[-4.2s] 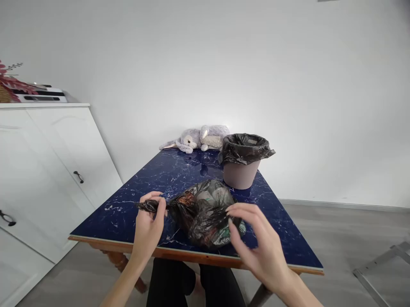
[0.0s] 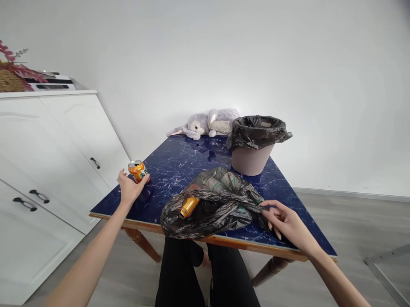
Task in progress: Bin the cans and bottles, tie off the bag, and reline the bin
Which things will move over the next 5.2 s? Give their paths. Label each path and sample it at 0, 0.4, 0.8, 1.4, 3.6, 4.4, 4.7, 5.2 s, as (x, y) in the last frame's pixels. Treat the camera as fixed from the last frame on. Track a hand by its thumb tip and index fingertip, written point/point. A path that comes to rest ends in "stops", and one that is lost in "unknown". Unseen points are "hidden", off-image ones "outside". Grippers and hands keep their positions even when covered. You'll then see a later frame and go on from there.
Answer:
black plastic trash bag: (215, 205) (220, 204) (219, 201) (221, 201) (213, 216) (224, 207) (231, 212) (237, 220)
orange soda can: (189, 206) (189, 206) (186, 200) (186, 197) (125, 181) stops
left hand: (148, 175)/(130, 169) (192, 230)/(203, 219) (188, 207)/(183, 199) (188, 199)/(182, 193) (136, 179)/(114, 175) (213, 209)/(212, 197) (212, 208)/(210, 194) (210, 215)/(209, 192)
right hand: (262, 209)/(260, 207) (263, 210)/(261, 207) (262, 209)/(261, 207) (262, 210)/(260, 207) (263, 212)/(262, 207) (229, 224)/(222, 215) (247, 219)/(245, 214) (265, 210)/(270, 221)

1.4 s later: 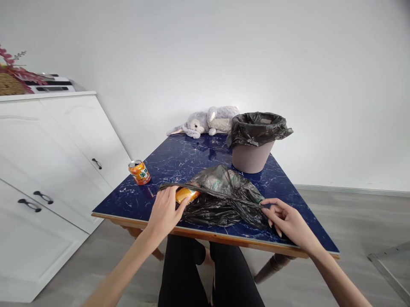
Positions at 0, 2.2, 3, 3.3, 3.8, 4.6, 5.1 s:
black plastic trash bag: (221, 199) (213, 214) (224, 204) (231, 210) (238, 218) (232, 222) (237, 225)
orange soda can: (186, 195) (125, 180) stops
clear plastic bottle with teal cap: hidden hidden (216, 199) (217, 198) (223, 200) (78, 186) (99, 193)
left hand: (188, 198)/(183, 191) (136, 178)/(114, 174) (213, 206)/(212, 195) (212, 206)/(211, 192) (210, 213)/(209, 190) (115, 193)/(103, 187) (116, 199)/(101, 199)
right hand: (263, 207)/(261, 205) (263, 209)/(262, 205) (229, 222)/(222, 212) (247, 216)/(246, 211) (265, 207)/(270, 218) (273, 203)/(275, 190) (272, 211)/(277, 220)

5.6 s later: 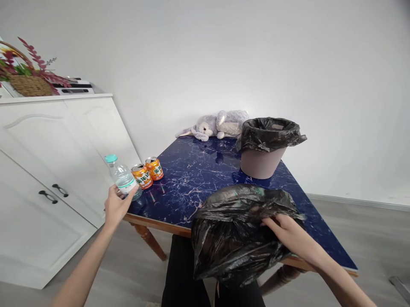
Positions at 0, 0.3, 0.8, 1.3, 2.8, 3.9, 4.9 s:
black plastic trash bag: (238, 234) (241, 232) (248, 235) (246, 232) (233, 229) (232, 228) (248, 222)
clear plastic bottle with teal cap: hidden (237, 201) (237, 201) (229, 197) (176, 159) (165, 153) (165, 153)
right hand: (262, 213)/(266, 228) (245, 196)/(239, 193) (250, 203)/(242, 195) (245, 178)/(236, 178) (243, 200)/(242, 189) (244, 200)/(241, 190) (274, 195)/(278, 164)

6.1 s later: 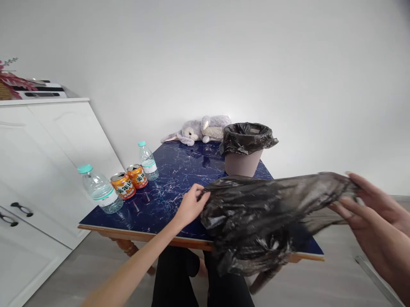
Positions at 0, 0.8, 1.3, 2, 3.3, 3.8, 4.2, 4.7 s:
black plastic trash bag: (259, 217) (213, 196) (211, 211) (206, 218) (222, 213) (217, 212) (213, 214) (226, 213)
left hand: (211, 192)/(207, 195) (177, 191)/(171, 188) (157, 194)/(152, 192) (190, 213)/(192, 195) (173, 211)/(170, 197) (187, 218)/(193, 205) (163, 239)/(170, 218) (191, 226)/(191, 201)
right hand: (343, 197)/(348, 176) (205, 227)/(203, 233) (262, 227)/(260, 226) (196, 206)/(198, 189) (248, 191)/(245, 173) (217, 215)/(221, 199) (224, 232)/(225, 206) (223, 203)/(216, 201)

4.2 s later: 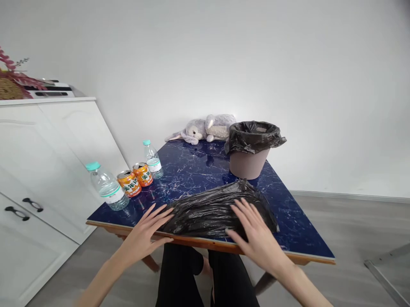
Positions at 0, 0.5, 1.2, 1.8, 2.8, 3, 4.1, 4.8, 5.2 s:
black plastic trash bag: (219, 213) (232, 212) (237, 209) (231, 223) (232, 206) (229, 206) (257, 199) stops
left hand: (169, 237)/(175, 216) (198, 224)/(199, 199) (223, 232)/(226, 208) (216, 230)/(215, 225) (227, 227)/(230, 207) (222, 227)/(227, 205) (193, 206)/(191, 195) (192, 205)/(190, 194) (191, 205)/(190, 191)
right hand: (230, 231)/(231, 205) (229, 202)/(222, 200) (243, 220)/(234, 210) (249, 222)/(247, 233) (234, 211)/(232, 197) (234, 211)/(234, 197) (249, 209)/(246, 197) (243, 221)/(235, 220) (245, 216)/(238, 215)

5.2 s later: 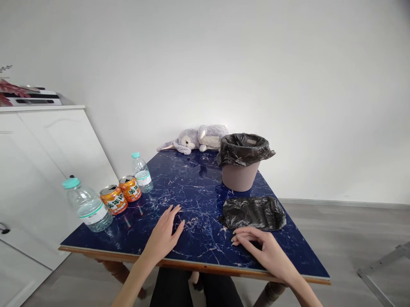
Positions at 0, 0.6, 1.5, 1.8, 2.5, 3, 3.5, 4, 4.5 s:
right hand: (239, 236)/(233, 234) (240, 231)/(236, 231) (241, 224)/(237, 227) (242, 222)/(237, 225) (242, 223)/(237, 225) (243, 225)/(238, 226) (242, 226)/(237, 228) (253, 181)/(254, 172) (240, 151)/(244, 150)

